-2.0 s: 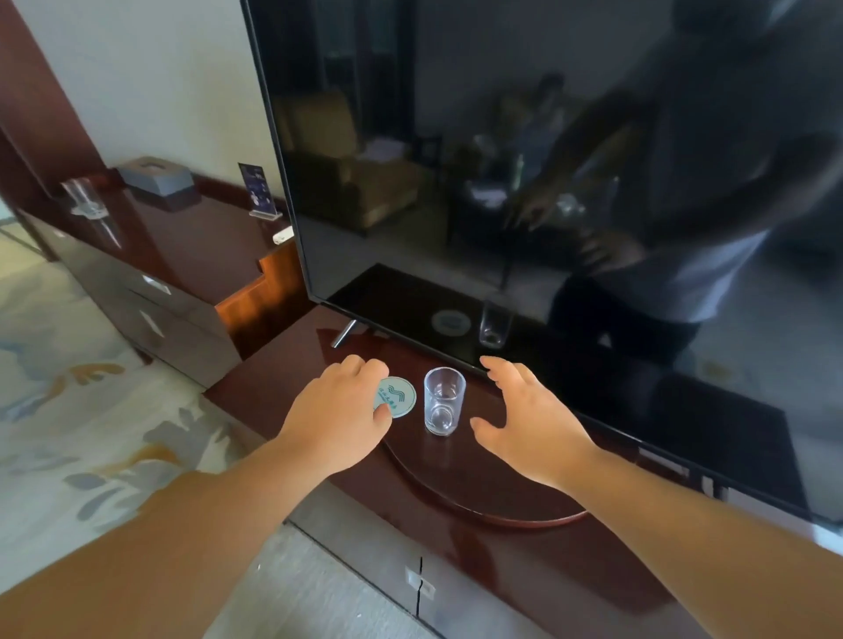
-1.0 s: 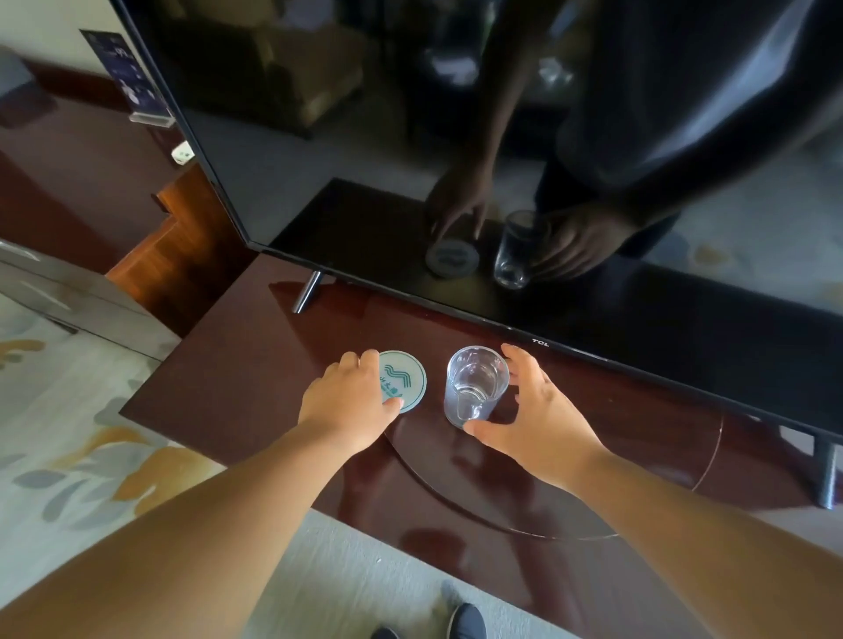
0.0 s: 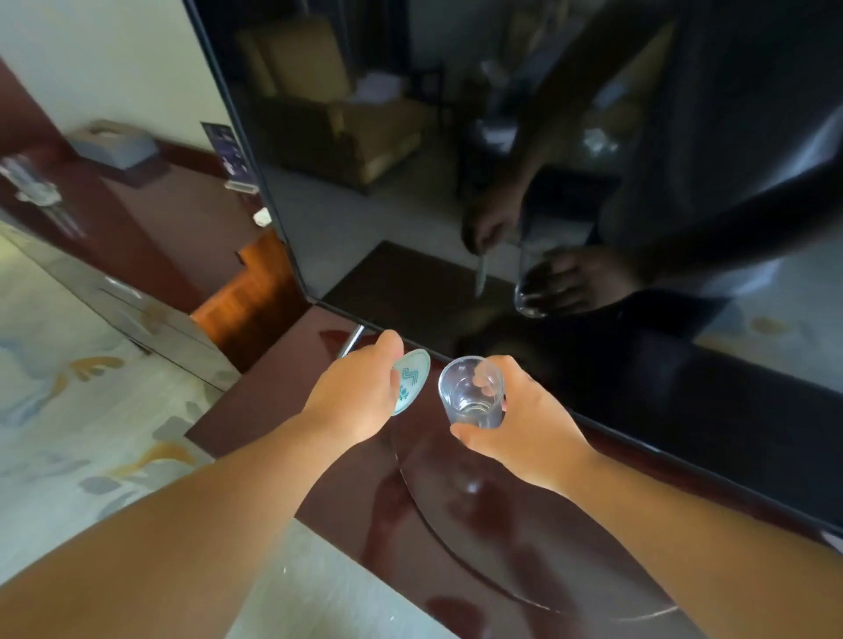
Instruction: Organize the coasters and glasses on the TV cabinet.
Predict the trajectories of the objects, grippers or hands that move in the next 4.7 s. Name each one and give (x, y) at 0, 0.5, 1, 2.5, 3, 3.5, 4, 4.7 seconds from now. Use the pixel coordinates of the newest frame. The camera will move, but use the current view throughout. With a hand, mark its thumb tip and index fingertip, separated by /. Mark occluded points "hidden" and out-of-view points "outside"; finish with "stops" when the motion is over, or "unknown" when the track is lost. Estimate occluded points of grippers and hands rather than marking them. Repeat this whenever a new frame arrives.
round white coaster with green logo: (408, 381) (234, 287) outside outside outside (22, 67) (142, 125) (205, 171)
clear drinking glass: (472, 394) (342, 275) outside outside outside (82, 72) (154, 105) (182, 135)
left hand: (401, 367)/(398, 360) (215, 254)/(191, 249) outside outside outside (19, 57)/(13, 55) (138, 115)/(138, 117) (196, 163)/(201, 164)
right hand: (452, 430)/(470, 379) (306, 308)/(335, 237) outside outside outside (55, 68)/(82, 56) (133, 101)/(157, 91) (163, 134)/(184, 124)

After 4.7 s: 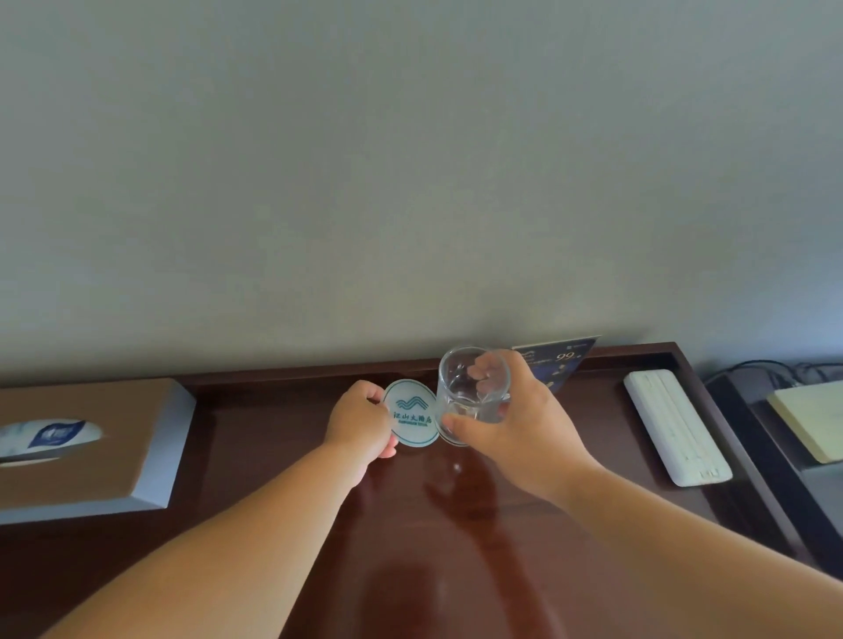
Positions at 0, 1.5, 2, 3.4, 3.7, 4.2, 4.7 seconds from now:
clear drinking glass: (472, 394) (422, 392) (432, 387) stops
left hand: (375, 404)/(388, 398) (345, 399)/(354, 403) (325, 403)/(340, 408) unknown
right hand: (442, 420)/(471, 367) (401, 417)/(423, 367) (441, 447)/(473, 398) unknown

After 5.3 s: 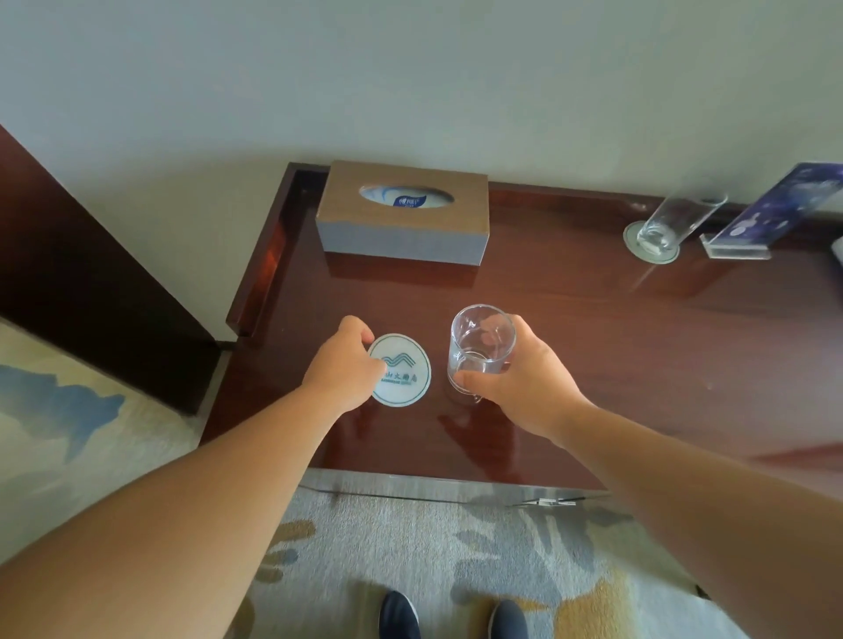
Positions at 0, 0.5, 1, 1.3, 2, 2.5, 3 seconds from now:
round white coaster with green logo: (396, 369) (503, 259) (583, 192) (574, 195) (559, 228) stops
clear drinking glass: (478, 353) (614, 250) (690, 160) (676, 153) (651, 174) (629, 177) (584, 194)
left hand: (375, 359)/(368, 342) (471, 238)/(481, 237) (552, 173)/(563, 171) (542, 179)/(553, 178) (533, 214)/(535, 210) (533, 213)/(541, 210) (523, 213)/(535, 213)
right hand: (456, 374)/(477, 329) (584, 273)/(615, 223) (669, 175)/(689, 143) (656, 167)/(674, 139) (632, 188)/(646, 160) (611, 189)/(624, 163) (570, 204)/(583, 180)

